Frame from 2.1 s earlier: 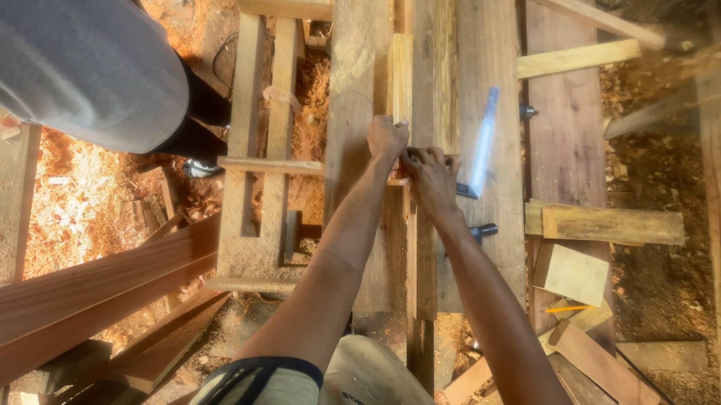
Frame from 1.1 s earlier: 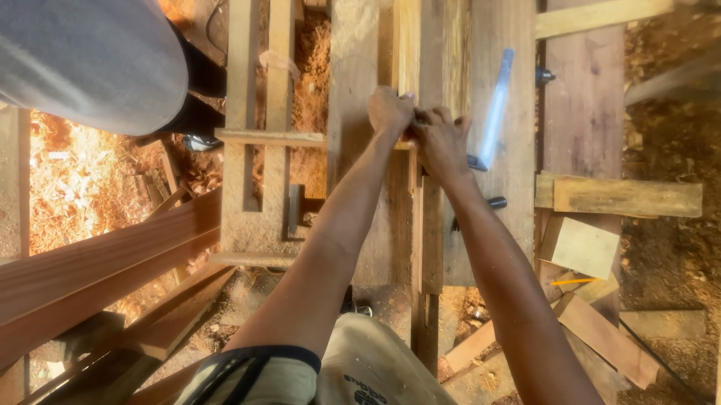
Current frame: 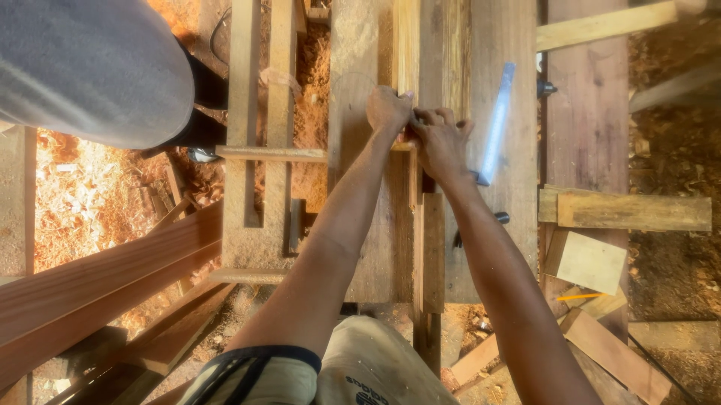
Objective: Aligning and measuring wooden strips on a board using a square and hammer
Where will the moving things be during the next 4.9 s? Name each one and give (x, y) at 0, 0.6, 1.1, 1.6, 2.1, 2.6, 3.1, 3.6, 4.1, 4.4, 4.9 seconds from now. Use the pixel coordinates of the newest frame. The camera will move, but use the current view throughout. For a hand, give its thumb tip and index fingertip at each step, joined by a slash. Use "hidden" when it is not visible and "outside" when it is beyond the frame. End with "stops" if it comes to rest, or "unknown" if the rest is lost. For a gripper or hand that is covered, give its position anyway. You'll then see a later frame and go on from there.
pale wooden strip with a sawn groove: (406, 66) (407, 55) (406, 49) (406, 45) (407, 36) (405, 35) (404, 32) (405, 24) (405, 16) (404, 14) outside
left hand: (411, 97)/(402, 102) (413, 88)/(403, 95) (413, 78)/(403, 85) (406, 94)/(402, 98) (407, 83)/(401, 89) (404, 77)/(401, 78) (403, 64)/(400, 73) (402, 59)/(399, 67) (402, 55)/(398, 59) (403, 49)/(399, 55) (400, 30)/(394, 35)
right hand: (408, 141)/(407, 123) (410, 132)/(408, 110) (410, 125)/(409, 103) (411, 121)/(407, 94) (411, 114)/(406, 90) (409, 107)/(406, 82) (418, 89)/(403, 73) (415, 84)/(402, 70) (415, 85)/(402, 68) (424, 77)/(403, 56) (421, 55)/(402, 38)

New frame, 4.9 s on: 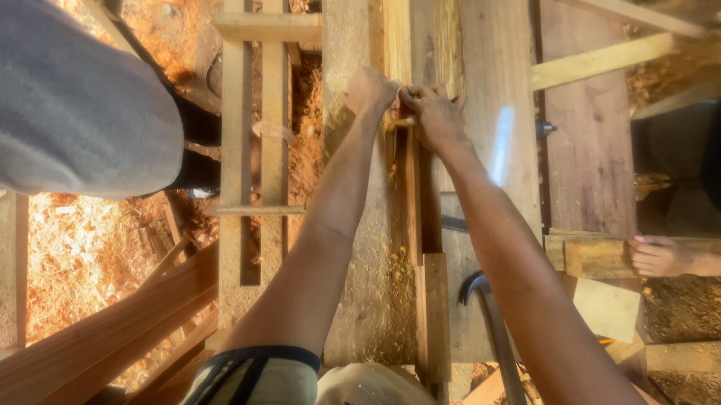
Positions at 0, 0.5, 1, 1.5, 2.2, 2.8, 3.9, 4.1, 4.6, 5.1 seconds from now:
pale wooden strip with a sawn groove: (397, 51) (396, 8) outside (355, 88) (283, 290) (372, 338) (408, 234) (406, 253) stops
left hand: (393, 84)/(388, 92) (398, 46)/(392, 59) outside unknown
right hand: (416, 113)/(396, 97) (406, 80)/(399, 65) (491, 8)/outside (515, 259)/(538, 234) (316, 349)/(343, 311) outside/(395, 374) (382, 344)/(395, 312) (398, 353)/(410, 316) (420, 348)/(418, 318) (419, 349)/(421, 319)

